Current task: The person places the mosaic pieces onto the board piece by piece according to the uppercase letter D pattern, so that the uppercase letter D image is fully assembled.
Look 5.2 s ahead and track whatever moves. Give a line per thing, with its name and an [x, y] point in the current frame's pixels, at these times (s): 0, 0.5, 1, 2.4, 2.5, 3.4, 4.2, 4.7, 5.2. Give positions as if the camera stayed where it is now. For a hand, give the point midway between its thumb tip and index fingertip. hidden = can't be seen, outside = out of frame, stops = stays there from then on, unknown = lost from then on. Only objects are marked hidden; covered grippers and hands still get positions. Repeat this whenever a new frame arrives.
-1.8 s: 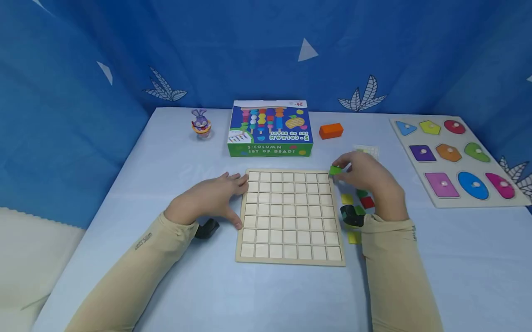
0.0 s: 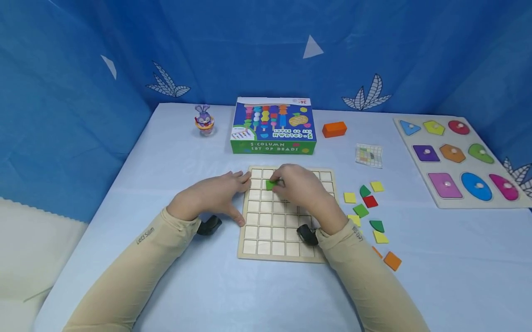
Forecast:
light green square tile: [361, 210] [361, 210] [361, 210] [360, 210] [360, 210] [359, 211] [347, 195] [311, 186] [286, 183]
right hand: [270, 187] [266, 186] [267, 187] [358, 211] [359, 212] [360, 212] [347, 195] [312, 184] [285, 182]

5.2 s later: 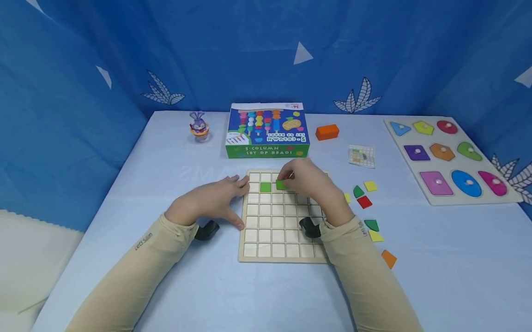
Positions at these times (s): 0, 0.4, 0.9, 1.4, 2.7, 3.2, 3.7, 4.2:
right hand: [280, 184] [276, 190] [275, 190] [277, 189] [363, 181] [368, 190] stops

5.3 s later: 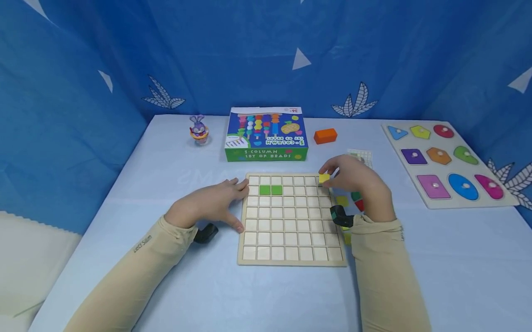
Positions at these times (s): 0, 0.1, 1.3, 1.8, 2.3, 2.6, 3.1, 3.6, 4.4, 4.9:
yellow square tile: [324, 178] [315, 180] [288, 190] stops
yellow square tile: [343, 200] [343, 200] [343, 200] [343, 200] [343, 200] [343, 200] [342, 201] [342, 200] [326, 189] [298, 194]
right hand: [322, 181] [314, 183] [285, 194] [288, 192] [322, 191] [337, 200] [343, 203] [343, 203] [325, 192] [298, 199]

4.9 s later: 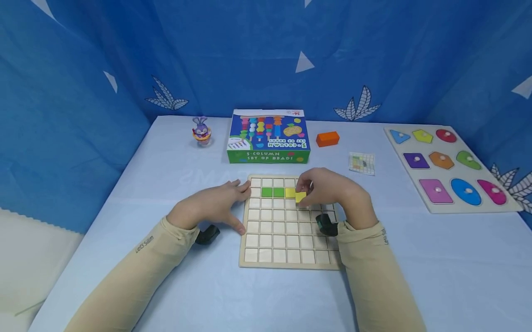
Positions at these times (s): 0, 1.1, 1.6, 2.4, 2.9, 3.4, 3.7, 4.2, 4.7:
yellow square tile: [300, 196] [274, 201] [268, 200] stops
right hand: [299, 201] [271, 207] [265, 206] [265, 205] [279, 203] [330, 222] [344, 231] [349, 234] [349, 234]

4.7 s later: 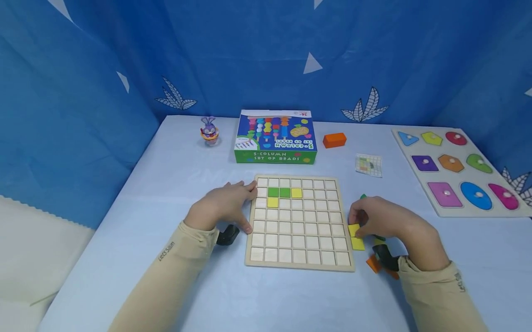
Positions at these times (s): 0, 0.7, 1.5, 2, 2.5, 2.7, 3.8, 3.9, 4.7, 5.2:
yellow square tile: [354, 230] [351, 220] [290, 208] [272, 212] stops
right hand: [356, 235] [352, 223] [288, 210] [273, 213] [272, 217] [272, 217] [302, 216] [306, 214] [356, 247] [358, 251]

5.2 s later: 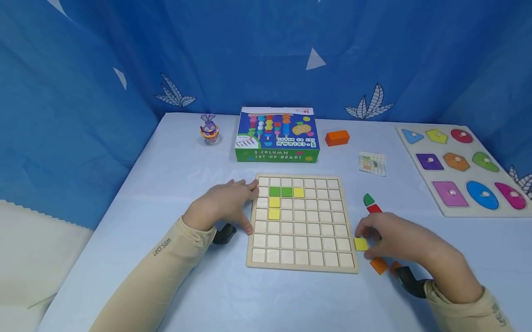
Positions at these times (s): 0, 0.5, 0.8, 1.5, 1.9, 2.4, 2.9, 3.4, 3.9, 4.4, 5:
yellow square tile: [361, 243] [361, 245] [364, 244] [336, 223] [313, 221] [278, 228] stops
right hand: [362, 253] [362, 254] [364, 253] [336, 234] [311, 229] [276, 234] [271, 233] [271, 233] [271, 233] [287, 229] [351, 254]

